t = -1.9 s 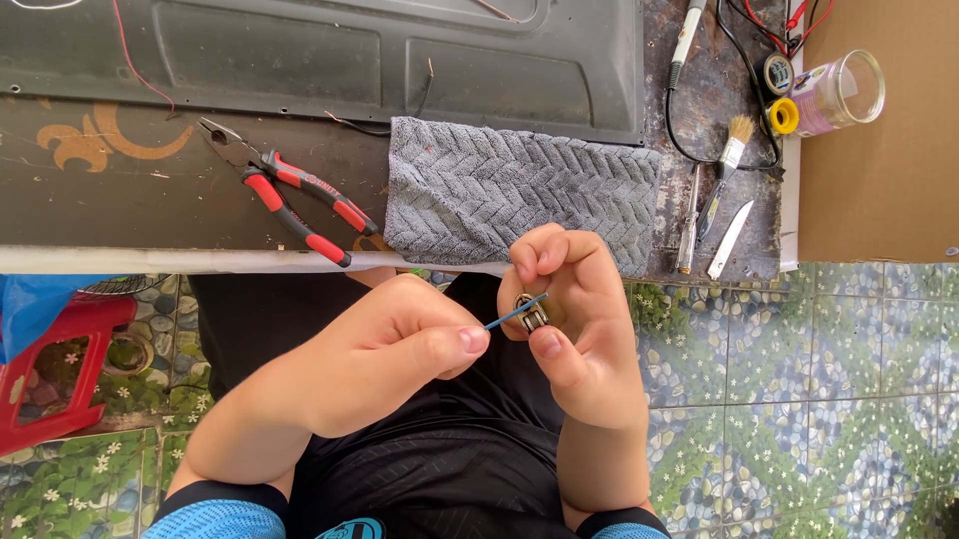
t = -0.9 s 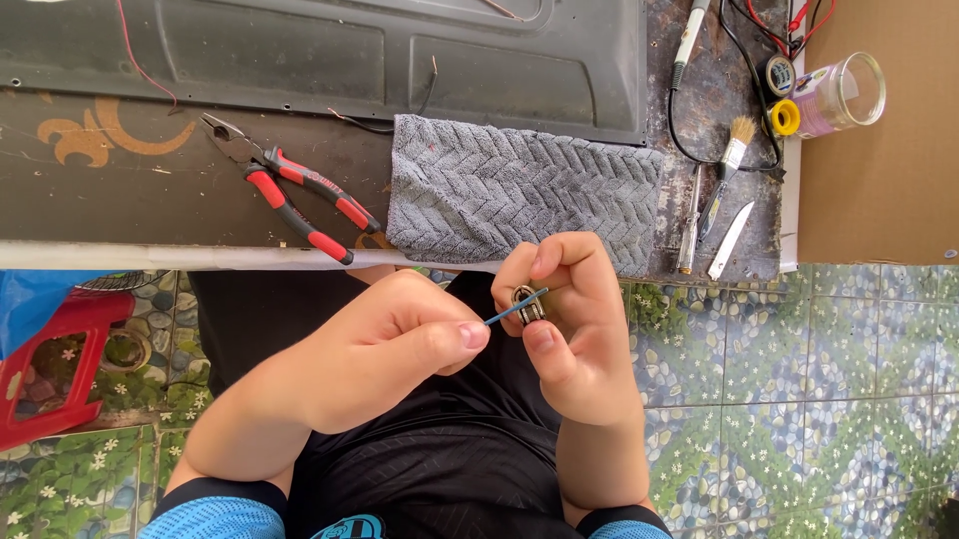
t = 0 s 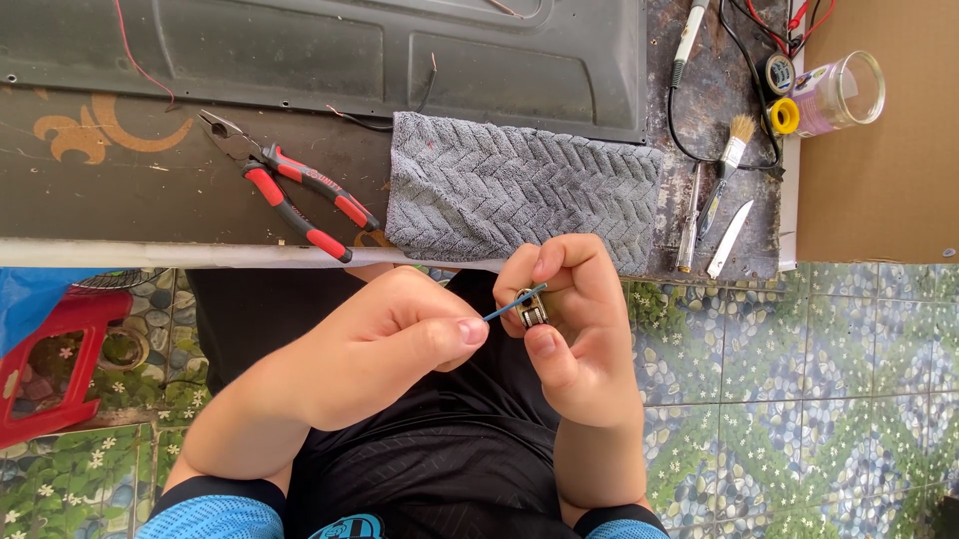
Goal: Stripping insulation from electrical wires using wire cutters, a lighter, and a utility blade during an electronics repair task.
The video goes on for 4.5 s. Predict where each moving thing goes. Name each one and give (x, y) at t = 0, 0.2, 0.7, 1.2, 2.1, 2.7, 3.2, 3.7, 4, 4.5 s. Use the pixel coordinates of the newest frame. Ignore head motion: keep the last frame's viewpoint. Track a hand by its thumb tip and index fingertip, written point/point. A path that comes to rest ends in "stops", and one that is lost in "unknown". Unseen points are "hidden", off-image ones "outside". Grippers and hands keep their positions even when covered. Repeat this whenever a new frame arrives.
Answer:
right hand: (536, 330)/(540, 282) (536, 331)/(541, 283) (535, 333)/(539, 285) (532, 333)/(537, 285) (539, 319)/(536, 280) (549, 310)/(536, 277) (550, 317)/(532, 277) (542, 319)/(529, 279) (531, 322)/(534, 276) (525, 316)/(535, 275)

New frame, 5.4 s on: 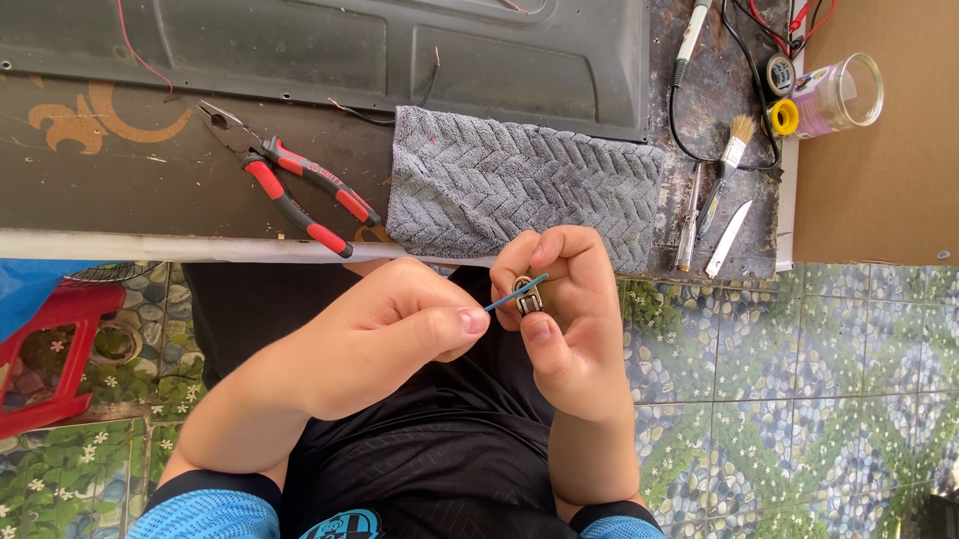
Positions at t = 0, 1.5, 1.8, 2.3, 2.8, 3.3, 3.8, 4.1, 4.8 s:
short blue wire: (512, 295) (511, 296) (508, 293) (507, 290) (507, 289) (506, 287) (490, 272) (187, 183) (216, 197)
green lighter: (529, 298) (529, 293) (535, 291) (536, 290) (538, 287) (570, 276) (632, 195) (624, 195) (602, 195)
left hand: (482, 315)/(409, 348) (481, 313)/(408, 346) (479, 311)/(408, 342) (477, 308)/(408, 340) (478, 308)/(408, 340) (474, 306)/(404, 335) (469, 302)/(409, 333) (186, 234)/(201, 253) (198, 222)/(194, 273)
right hand: (530, 316)/(539, 271) (529, 312)/(540, 268) (535, 306)/(546, 267) (536, 306)/(546, 264) (538, 301)/(549, 264) (583, 285)/(579, 249) (625, 200)/(643, 187) (559, 175)/(581, 154) (308, 218)/(335, 177)

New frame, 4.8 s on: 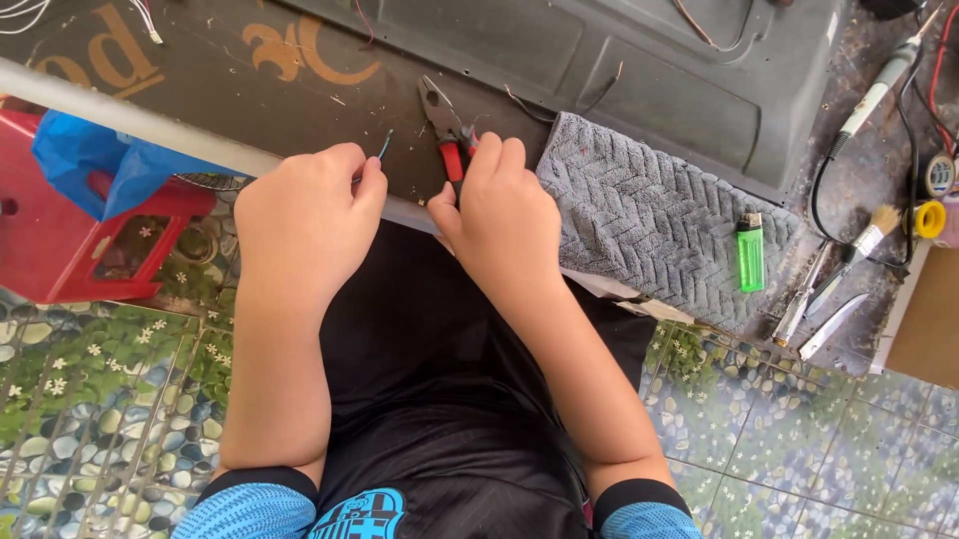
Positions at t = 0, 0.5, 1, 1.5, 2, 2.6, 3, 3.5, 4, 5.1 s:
short blue wire: (384, 148) (383, 156) (386, 153) (382, 153) (382, 154) (381, 154) (381, 154) (380, 154) (380, 155) (371, 163)
red and black pliers: (453, 150) (432, 182) (446, 170) (438, 182) (441, 183) (437, 192) (438, 191) (438, 189) (434, 191) (471, 157)
left hand: (361, 166)/(343, 212) (373, 162)/(368, 195) (358, 167)/(363, 201) (362, 164)/(358, 207) (361, 165)/(358, 205) (361, 161)/(359, 203) (360, 168)/(356, 207) (358, 172)/(323, 200) (359, 169)/(323, 199) (360, 187)/(328, 228)
right hand: (448, 189)/(488, 159) (441, 207)/(453, 162) (459, 193)/(468, 146) (452, 206)/(459, 159) (452, 205)/(463, 158) (446, 214)/(458, 166) (447, 213)/(458, 167) (445, 211)/(463, 166) (442, 211)/(459, 169) (479, 169)/(493, 129)

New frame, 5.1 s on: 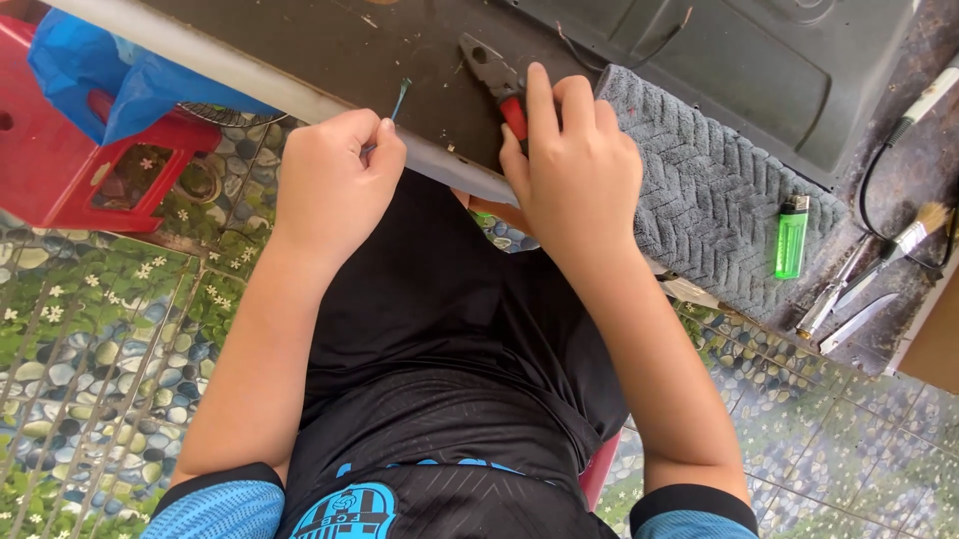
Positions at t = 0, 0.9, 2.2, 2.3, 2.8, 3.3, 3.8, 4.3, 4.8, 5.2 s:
short blue wire: (399, 102) (404, 108) (542, 289) (545, 294) (566, 324) (574, 336) (583, 342) (581, 347) (581, 360) (568, 352)
red and black pliers: (511, 103) (466, 126) (512, 105) stops
left hand: (384, 129)/(347, 170) (395, 128)/(351, 172) (534, 318)/(473, 355) (539, 322)/(478, 358) (553, 348)/(488, 378) (563, 361)/(493, 388) (566, 362)/(496, 390) (563, 372)/(499, 395) (560, 379)/(496, 402) (549, 379)/(482, 406)
right hand: (515, 120)/(538, 74) (474, 133)/(480, 86) (553, 273)/(553, 251) (559, 274)/(556, 262) (591, 312)/(582, 295) (618, 290)/(596, 282) (638, 312)/(600, 292) (619, 339)/(632, 309) (645, 341)/(611, 335) (637, 321)/(636, 315)

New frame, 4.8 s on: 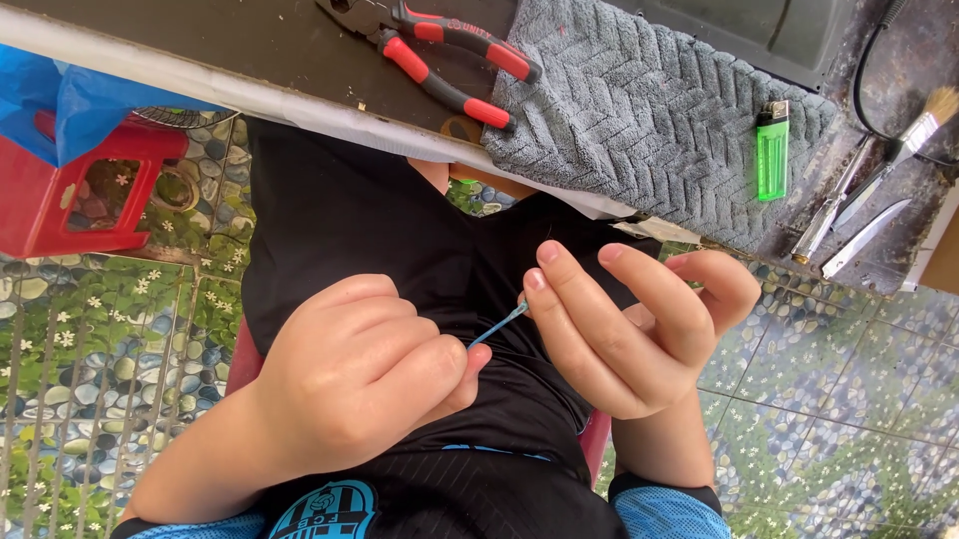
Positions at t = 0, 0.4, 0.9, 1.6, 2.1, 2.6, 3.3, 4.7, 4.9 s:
short blue wire: (498, 325) (490, 317) (476, 325) (484, 336) (507, 343) (562, 350) (657, 272) (648, 388) (645, 390)
green lighter: (772, 153) (772, 153) (772, 153) (772, 153) (772, 153) (772, 153) (794, 137) (691, 401) (679, 397)
left hand: (479, 349)/(410, 382) (470, 350)/(396, 388) (464, 342)/(393, 375) (465, 358)/(389, 379) (480, 356)/(410, 376) (538, 359)/(468, 372) (621, 288)/(634, 306) (620, 410)/(621, 411) (617, 415)/(620, 409)
right hand: (560, 294)/(532, 292) (556, 273)/(559, 266) (517, 289)/(508, 283) (521, 299)/(514, 292) (547, 308)/(537, 301) (604, 330)/(589, 320) (776, 134)/(821, 129) (753, 438)/(627, 385) (720, 428)/(618, 387)

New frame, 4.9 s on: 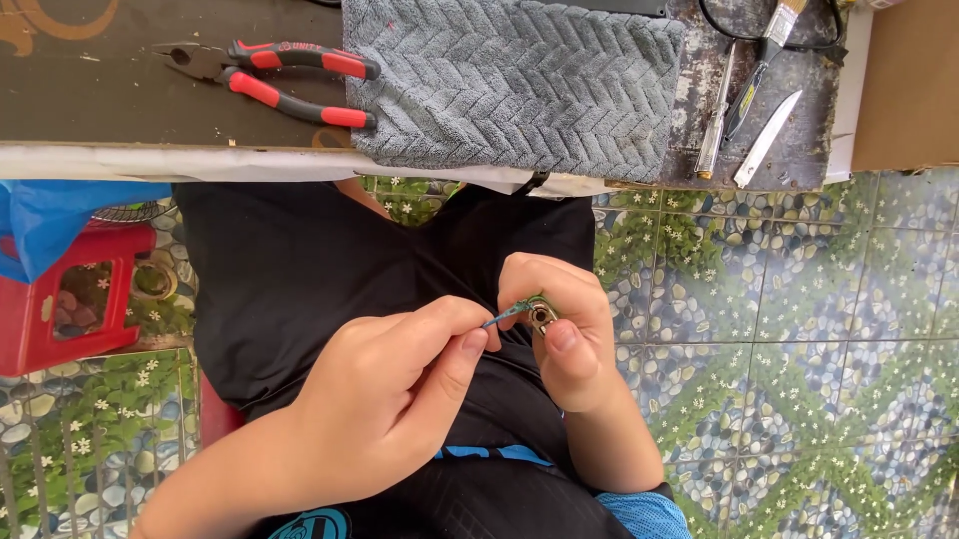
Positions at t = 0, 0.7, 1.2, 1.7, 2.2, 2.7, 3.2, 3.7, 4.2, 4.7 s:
short blue wire: (503, 314) (482, 310) (483, 304) (487, 303) (485, 300) (487, 305) (486, 301) stops
green lighter: (541, 313) (508, 297) (513, 300) (514, 299) (516, 294) (510, 298) (508, 300) (505, 299) stops
left hand: (474, 342)/(489, 340) (455, 335)/(475, 338) (452, 332)/(472, 339) (457, 331)/(477, 340) (454, 325)/(475, 340) (462, 332)/(475, 347) (460, 327)/(470, 346) stops
right hand: (553, 323)/(505, 326) (511, 315)/(512, 282) (511, 312)/(526, 279) (521, 320)/(521, 269) (509, 308)/(540, 273) (499, 319)/(534, 275) (497, 321)/(533, 277) (494, 321)/(533, 276) (491, 318)/(527, 274) (500, 312)/(528, 272)

